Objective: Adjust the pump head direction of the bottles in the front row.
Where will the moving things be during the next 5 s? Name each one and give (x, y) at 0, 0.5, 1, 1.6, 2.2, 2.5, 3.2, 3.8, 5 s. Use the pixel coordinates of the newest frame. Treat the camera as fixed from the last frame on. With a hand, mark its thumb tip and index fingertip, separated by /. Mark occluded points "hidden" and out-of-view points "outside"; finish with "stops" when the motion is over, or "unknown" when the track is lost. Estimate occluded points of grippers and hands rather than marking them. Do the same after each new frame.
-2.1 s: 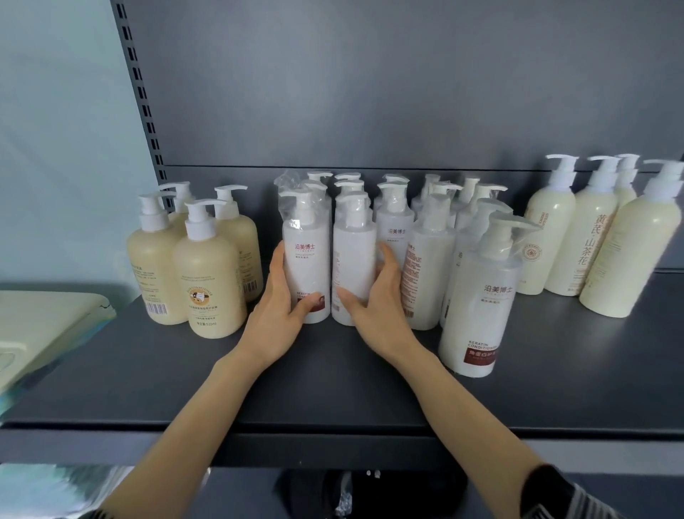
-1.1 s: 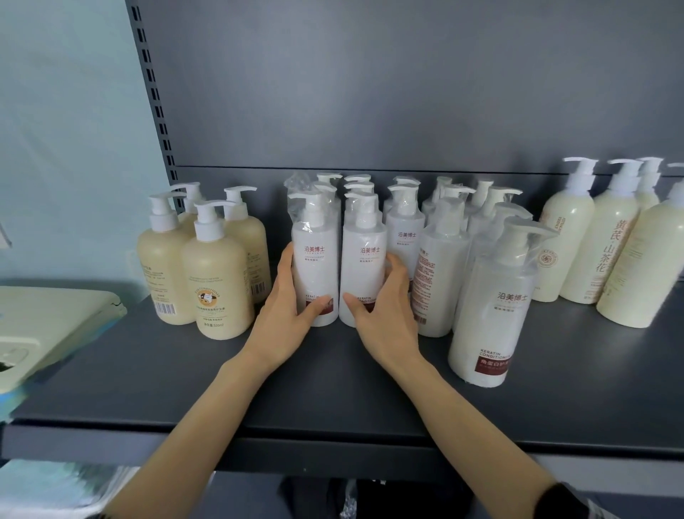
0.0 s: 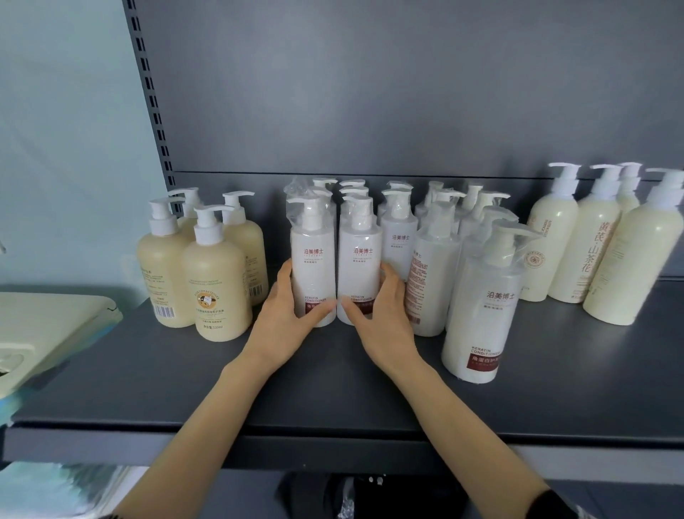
white pump bottle with red label: (434, 273) (434, 273) (417, 261) (412, 263) (408, 264) (407, 265) (405, 266) (406, 266) (435, 265)
white pump bottle with red label: (483, 309) (483, 309) (483, 309) (483, 309) (483, 309) (483, 309) (483, 309) (483, 309) (442, 303)
left hand: (334, 304)/(300, 252) (322, 294)/(298, 250) (321, 293)/(298, 250) (322, 294)/(300, 252) (321, 297)/(298, 254) stops
right hand: (344, 296)/(379, 259) (389, 277)/(427, 229) (396, 275)/(438, 245) (380, 272)/(427, 250) (387, 293)/(425, 254) (387, 290)/(420, 253) (383, 288)/(419, 260) (378, 289)/(419, 260) (430, 332)/(471, 275)

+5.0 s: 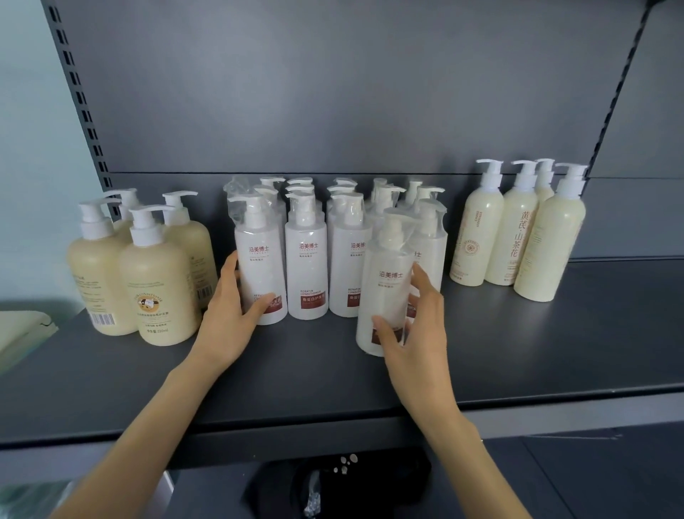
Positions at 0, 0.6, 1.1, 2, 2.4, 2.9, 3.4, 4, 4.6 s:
white pump bottle with red label: (385, 291) (338, 291) (338, 291) (338, 291) (338, 291) (337, 292) (362, 292) (442, 275) (434, 260)
white pump bottle with red label: (426, 255) (426, 255) (401, 261) (391, 260) stops
right hand: (374, 318)/(407, 262) (409, 280)/(419, 251) (391, 277)/(415, 239) (389, 278)/(423, 241) (325, 289)/(373, 235) (315, 324)/(355, 252) (343, 325)/(387, 250) (424, 303)/(469, 233) (421, 287)/(451, 222)

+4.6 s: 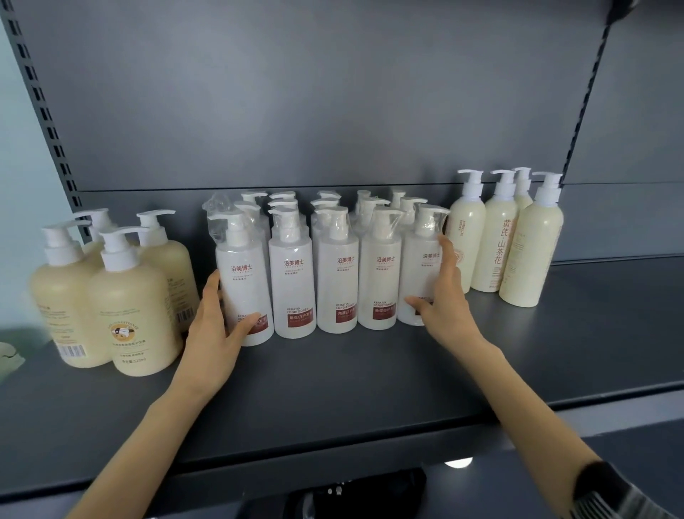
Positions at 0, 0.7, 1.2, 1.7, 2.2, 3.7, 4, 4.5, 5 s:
tall cream pump bottle: (465, 235) (465, 235) (465, 235) (465, 235) (465, 235) (478, 230) (472, 230) (475, 228) (480, 227)
left hand: (257, 316)/(228, 265) (264, 310)/(217, 251) (262, 315)/(217, 253) (272, 326)/(249, 301) (386, 347)/(350, 304) (483, 239)/(464, 197) (466, 256)/(463, 201) (461, 254)/(464, 201) (470, 231)/(457, 192)
right hand: (410, 299)/(436, 233) (369, 303)/(442, 253) (370, 304)/(443, 254) (447, 316)/(460, 275) (565, 320)/(567, 282) (534, 214)/(545, 192) (533, 216)/(543, 195) (531, 220)/(545, 198) (537, 218)/(551, 197)

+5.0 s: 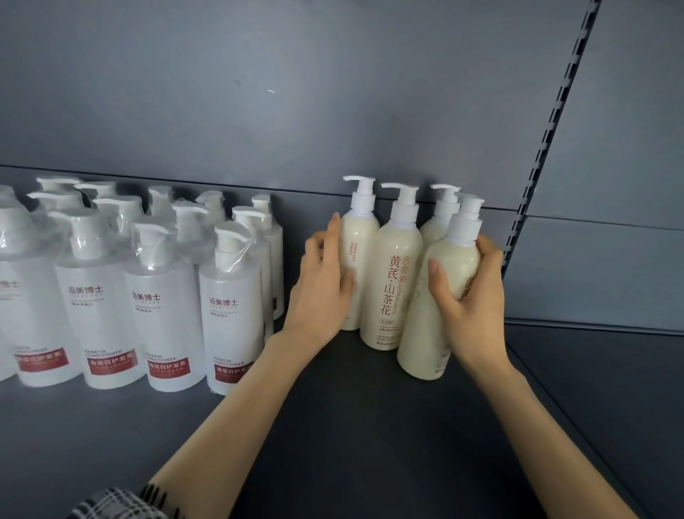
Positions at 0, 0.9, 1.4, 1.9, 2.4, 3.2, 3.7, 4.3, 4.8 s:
tall cream pump bottle: (358, 262) (356, 221) (356, 221) (356, 259) (370, 263) stops
tall cream pump bottle: (391, 277) (382, 288) (333, 285) (314, 279) stops
tall cream pump bottle: (435, 231) (435, 231) (435, 231) (435, 231) (435, 231) (435, 231) (429, 266) (429, 268) (416, 277)
tall cream pump bottle: (439, 297) (484, 297) stops
left hand: (352, 265)/(335, 207) (405, 266)/(382, 189) (360, 260)/(328, 188) (328, 258)/(301, 185) (331, 255)/(301, 186) stops
right hand: (429, 262)/(461, 233) (471, 258)/(514, 229) (483, 253)/(530, 217) (322, 282)/(364, 246) (364, 288)/(394, 250) (358, 295)/(393, 243) (416, 250)/(436, 217) (417, 272)/(455, 225) (397, 278)/(430, 231)

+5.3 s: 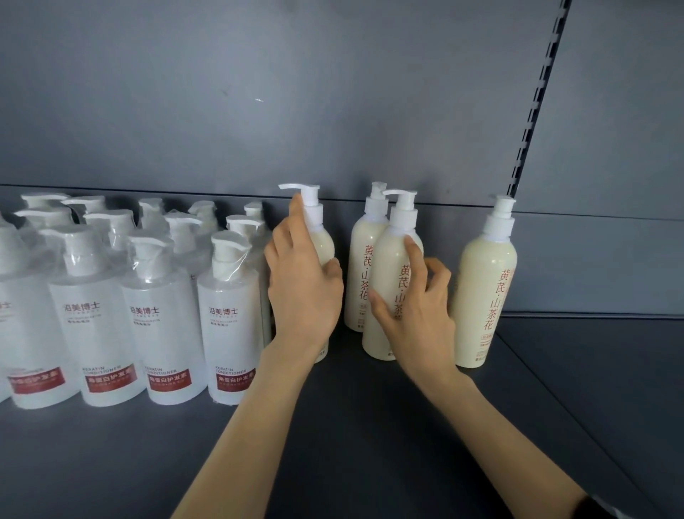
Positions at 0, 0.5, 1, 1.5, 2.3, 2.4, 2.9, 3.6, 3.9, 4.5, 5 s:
tall cream pump bottle: (314, 281) (314, 282) (314, 282) (313, 282) (312, 283) (312, 283) (313, 286) (319, 309) (316, 335) (313, 342) (308, 340)
tall cream pump bottle: (392, 286) (387, 287) (379, 288) (381, 285) (387, 290) (383, 299) stops
tall cream pump bottle: (483, 293) (483, 293) (483, 293) (483, 293) (483, 293) (483, 293) (485, 299) (461, 346) (429, 357) (397, 347) (407, 360)
left hand: (330, 258)/(297, 192) (329, 258)/(297, 192) (328, 257)/(294, 191) (329, 258)/(295, 192) (330, 259)/(294, 191) (332, 259)/(296, 191) (336, 259)/(298, 192) (344, 282)/(303, 197) (348, 306)/(296, 206) (350, 313)/(293, 210) (337, 388)/(292, 304)
right hand: (368, 291)/(410, 238) (365, 286)/(409, 245) (365, 318)/(391, 270) (363, 315)/(389, 266) (366, 309)/(396, 256) (386, 284)/(417, 238) (453, 285)/(507, 248) (422, 370)/(491, 275) (396, 371)/(464, 276) (364, 348)/(431, 261) (390, 338)/(431, 279)

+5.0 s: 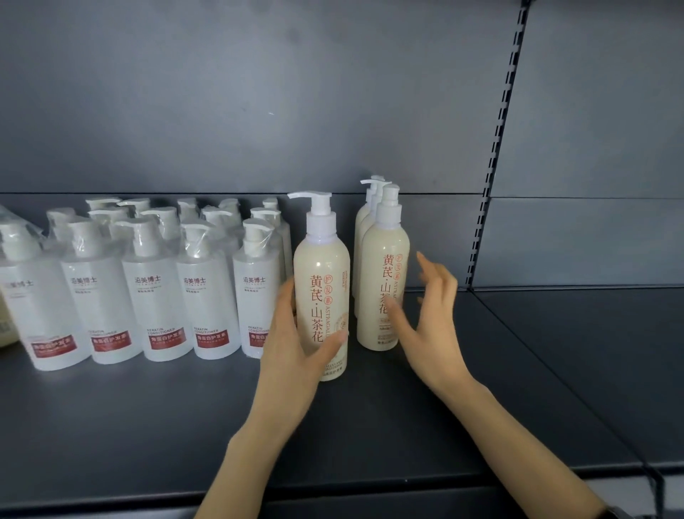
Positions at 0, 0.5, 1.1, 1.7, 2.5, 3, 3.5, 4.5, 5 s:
tall cream pump bottle: (322, 300) (346, 308) (377, 315) (388, 304) stops
left hand: (346, 333)/(309, 269) (369, 352)/(328, 285) (385, 365)/(358, 295) (398, 346)/(365, 275) (393, 347)/(361, 276) (329, 389)/(311, 312) (193, 455)/(154, 365) outside outside
right hand: (386, 298)/(417, 250) (361, 310)/(388, 246) (356, 328)/(398, 255) (383, 321)/(412, 244) (383, 319)/(415, 243) (417, 342)/(437, 280) (466, 379)/(471, 320) (151, 411)/(216, 332) outside/(28, 253)

